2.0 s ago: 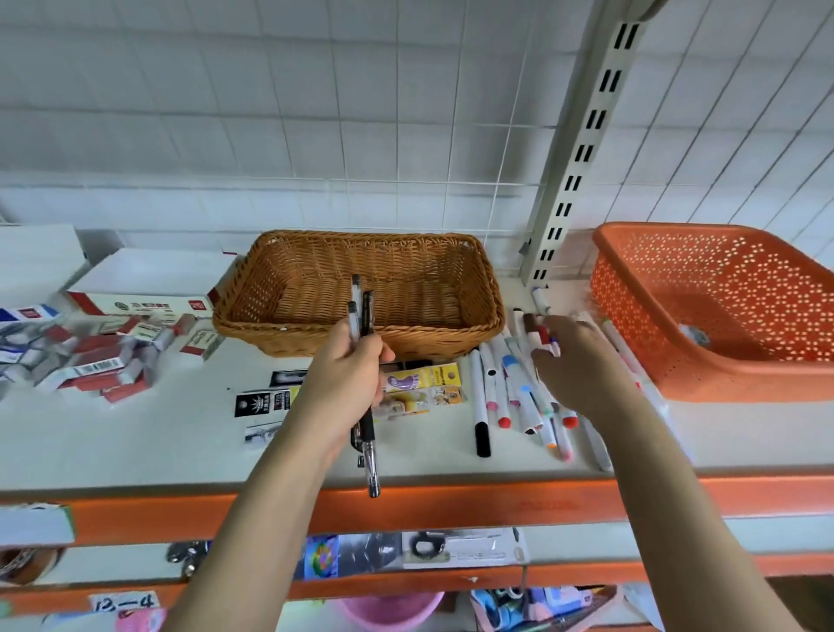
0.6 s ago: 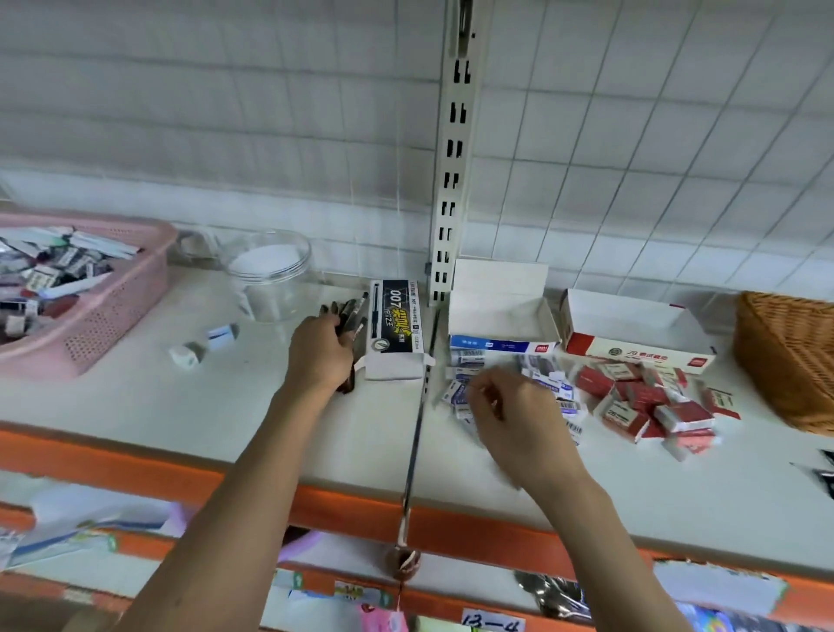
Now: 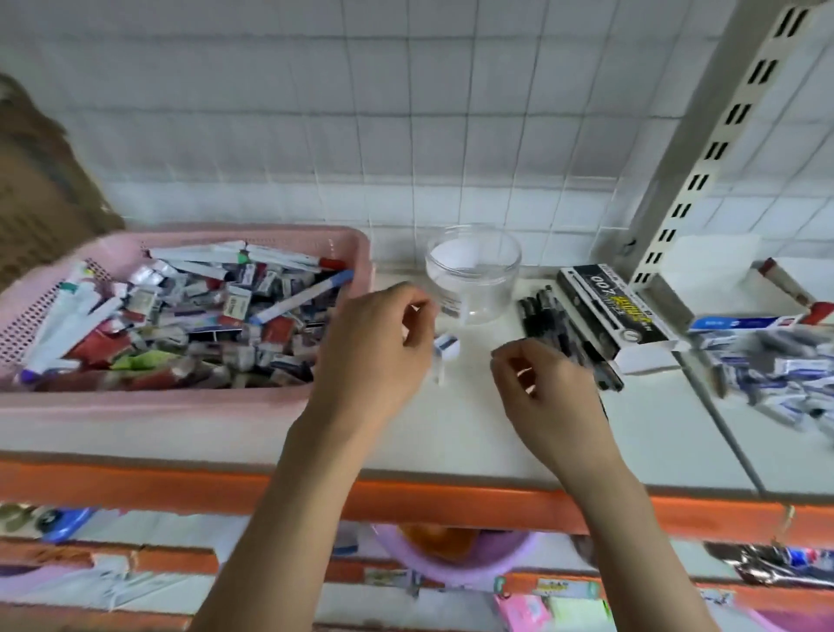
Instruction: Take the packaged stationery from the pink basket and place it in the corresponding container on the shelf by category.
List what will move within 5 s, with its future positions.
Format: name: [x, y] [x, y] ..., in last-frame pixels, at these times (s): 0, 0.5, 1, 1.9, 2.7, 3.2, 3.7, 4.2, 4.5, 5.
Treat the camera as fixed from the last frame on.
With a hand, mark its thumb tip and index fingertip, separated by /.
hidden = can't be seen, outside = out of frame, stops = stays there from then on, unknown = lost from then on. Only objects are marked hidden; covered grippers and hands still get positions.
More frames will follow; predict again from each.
bunch of packaged pen refills: hidden hidden hidden hidden hidden [221, 299] [205, 259] [209, 293] [183, 259] [180, 265]
white marker with blue cap: [301, 298] [301, 298] [293, 311] [278, 332] [267, 334] [267, 342] [276, 313] [273, 338] [277, 300] [288, 296]
left hand: [427, 300]/[429, 302] [214, 307]/[215, 304] [193, 329]/[206, 261] [189, 341]/[216, 285] [203, 353]/[229, 315] [193, 314]/[220, 284] [188, 297]/[182, 282] [184, 314]/[190, 308] [160, 290]/[158, 288] [149, 297]/[138, 301]
right hand: [500, 363]/[491, 367] [337, 307]/[316, 310] [241, 309]/[274, 255] [273, 359]/[289, 311] [267, 369]/[260, 318] [272, 352]/[277, 311] [277, 324]/[290, 295] [271, 340]/[297, 299] [254, 312]/[286, 294] [251, 318]/[278, 294]

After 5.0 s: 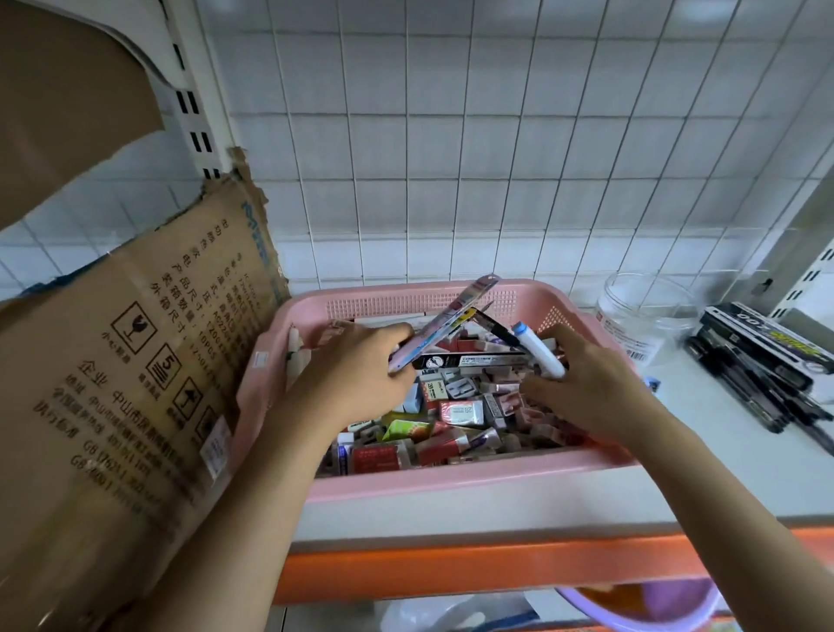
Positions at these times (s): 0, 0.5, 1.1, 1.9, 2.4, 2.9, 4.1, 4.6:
bunch of packaged pen refills: [440, 326] [427, 276] [445, 261] [757, 259] [760, 315] [760, 335] [768, 348] [753, 344]
white marker with blue cap: [540, 351] [575, 329] [589, 311] outside [817, 344] outside outside [788, 371]
black gel pen: [495, 328] [523, 316] [543, 296] hidden hidden [806, 374] [777, 385] [759, 369]
blue and white eraser: hidden hidden hidden hidden [820, 416] outside [794, 447] [794, 447]
left hand: [403, 360]/[401, 365] [415, 317]/[418, 310] [442, 307]/[445, 309] [731, 311]/[728, 319] [752, 363]/[757, 369] [757, 381]/[751, 386] [760, 394]/[758, 398] [744, 390]/[752, 398]
right hand: [520, 375]/[533, 349] [553, 350]/[556, 318] [570, 330]/[571, 304] [821, 362]/outside [791, 363]/[797, 360] [829, 402]/[829, 389] outside [793, 400]/[819, 402]

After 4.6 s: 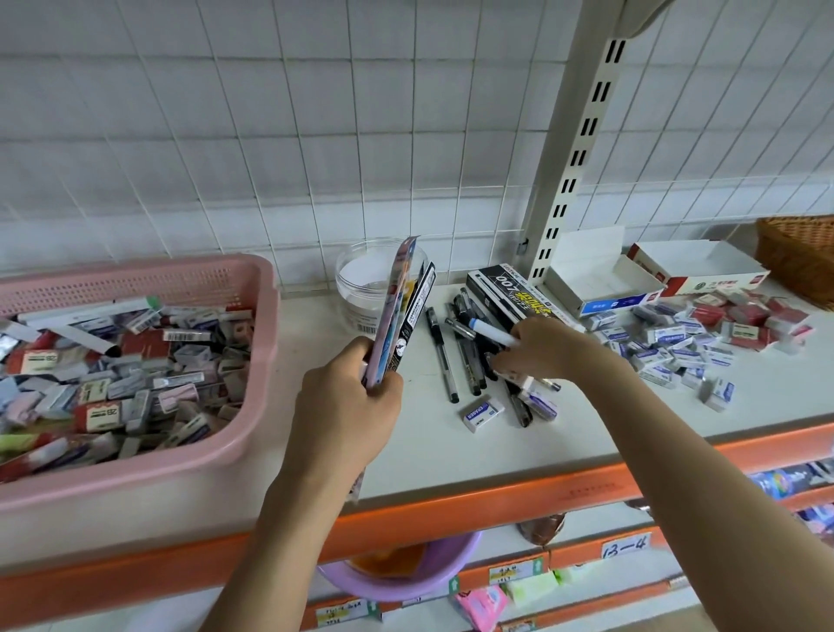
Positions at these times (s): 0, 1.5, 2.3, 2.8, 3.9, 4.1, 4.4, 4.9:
bunch of packaged pen refills: [395, 317] [533, 294] [481, 310] [405, 321] [741, 260] [770, 261] [783, 259] outside
white marker with blue cap: [495, 335] [686, 306] [560, 375] [485, 393] [781, 271] [802, 268] [812, 289] outside
left hand: [385, 366]/[386, 374] [526, 345]/[526, 344] [485, 361]/[492, 364] [409, 371]/[410, 376] [747, 300]/[748, 298] [775, 301]/[774, 299] [781, 298]/[802, 304] outside
right hand: [499, 364]/[516, 364] [666, 319]/[680, 345] [552, 406]/[571, 397] [490, 421]/[492, 415] [768, 280]/[804, 293] [786, 274]/[818, 287] [798, 296]/[801, 292] outside

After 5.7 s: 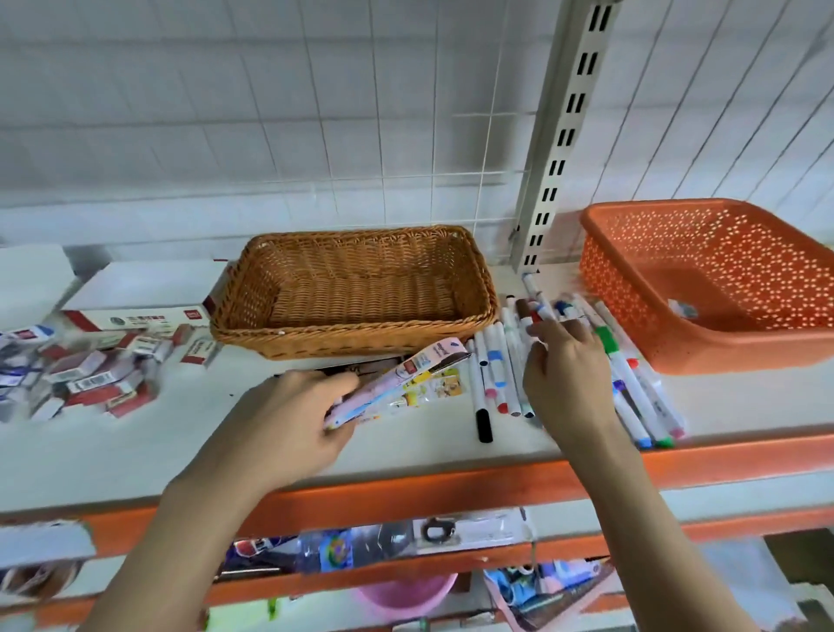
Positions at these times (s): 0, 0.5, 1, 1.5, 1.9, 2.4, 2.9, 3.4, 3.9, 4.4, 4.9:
bunch of packaged pen refills: [395, 384] [366, 372] [421, 372] [381, 380] [334, 384] [324, 373] [381, 375] [424, 372] stops
blue and white eraser: hidden hidden hidden [296, 441] [296, 441] [296, 441] [296, 441] [241, 426] [13, 412] outside hidden
red and white eraser: hidden hidden hidden hidden [216, 427] [188, 425] [111, 433] [23, 443] outside outside outside
pink pencil sharpener: hidden hidden hidden hidden hidden hidden [244, 414] [251, 415] [82, 399] outside outside
left hand: [361, 407]/[330, 411] [316, 396]/[293, 389] [349, 402]/[345, 355] [304, 405]/[287, 355] [204, 408]/[215, 371] [202, 423]/[204, 376] [236, 410]/[223, 403] [219, 431]/[219, 410] outside outside outside
right hand: [549, 350]/[536, 330] [393, 382]/[395, 369] [417, 396]/[410, 412] [420, 407]/[429, 364] [369, 394]/[374, 366] [320, 400]/[327, 388] [398, 407]/[388, 350] [247, 423]/[301, 412] [115, 399]/[126, 398] outside outside

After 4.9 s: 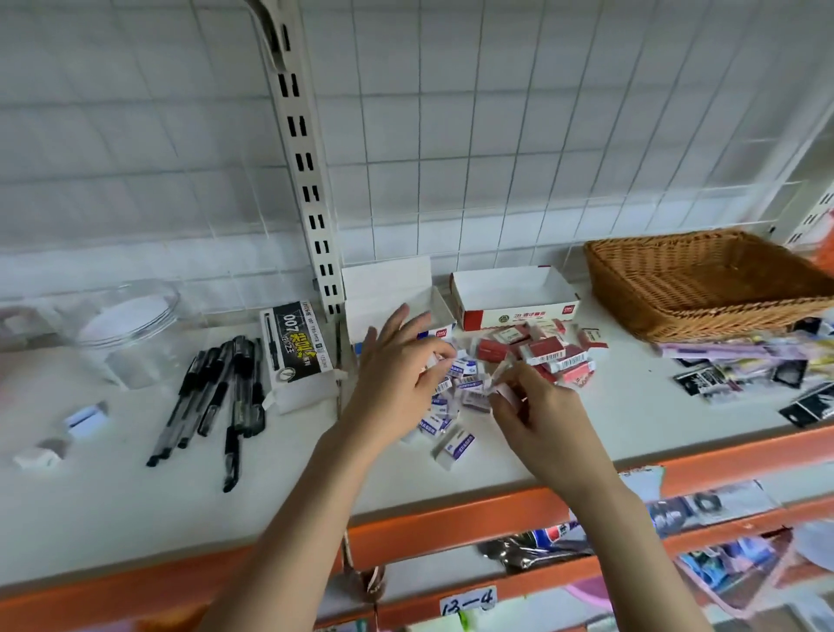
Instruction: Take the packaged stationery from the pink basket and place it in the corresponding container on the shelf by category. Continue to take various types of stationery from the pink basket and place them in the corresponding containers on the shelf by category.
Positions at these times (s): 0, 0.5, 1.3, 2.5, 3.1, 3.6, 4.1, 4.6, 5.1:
red and white eraser: [450, 368] [528, 335] hidden hidden hidden hidden hidden hidden hidden
pink pencil sharpener: [506, 394] [588, 411] [54, 450] hidden hidden hidden hidden [60, 463] [60, 463]
left hand: [446, 355]/[450, 354] [524, 331]/[529, 286] outside outside outside outside outside outside outside
right hand: [495, 391]/[495, 388] [568, 406]/[571, 403] [65, 441]/[81, 439] outside outside outside outside outside outside

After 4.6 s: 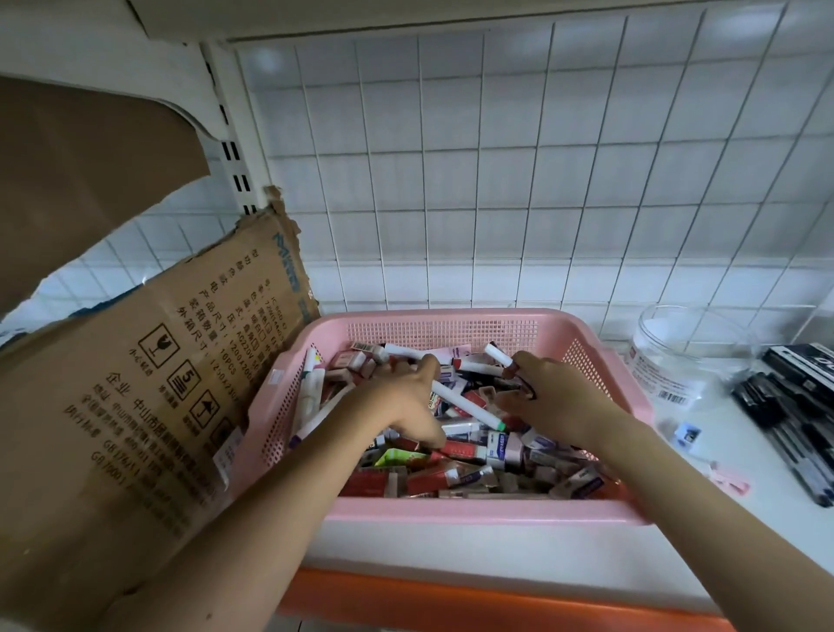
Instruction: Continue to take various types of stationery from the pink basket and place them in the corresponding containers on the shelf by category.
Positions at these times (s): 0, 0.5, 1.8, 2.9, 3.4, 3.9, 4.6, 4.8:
white marker with green cap: [467, 405] [473, 413] [435, 370] [821, 436] [735, 404] [726, 439] [725, 480] [721, 485]
white marker with red band: [503, 360] [511, 405] [473, 396] outside outside [731, 393] [721, 387] [740, 365]
white marker with barcode: hidden hidden [393, 377] [780, 448] [700, 407] [697, 437] [678, 472] [676, 475]
red and white eraser: hidden hidden hidden outside outside [813, 439] [722, 440] [722, 440]
left hand: [436, 447]/[432, 375] [432, 431]/[458, 375] [421, 391]/[411, 359] [809, 454]/[823, 430] [724, 407]/[724, 396] [719, 440]/[724, 431] [699, 481]/[709, 472] [695, 487]/[710, 475]
right hand: [496, 394]/[508, 382] [498, 440]/[496, 389] [492, 427]/[476, 383] outside outside [729, 427]/[741, 439] [717, 398]/[710, 414] [734, 386]/[716, 386]

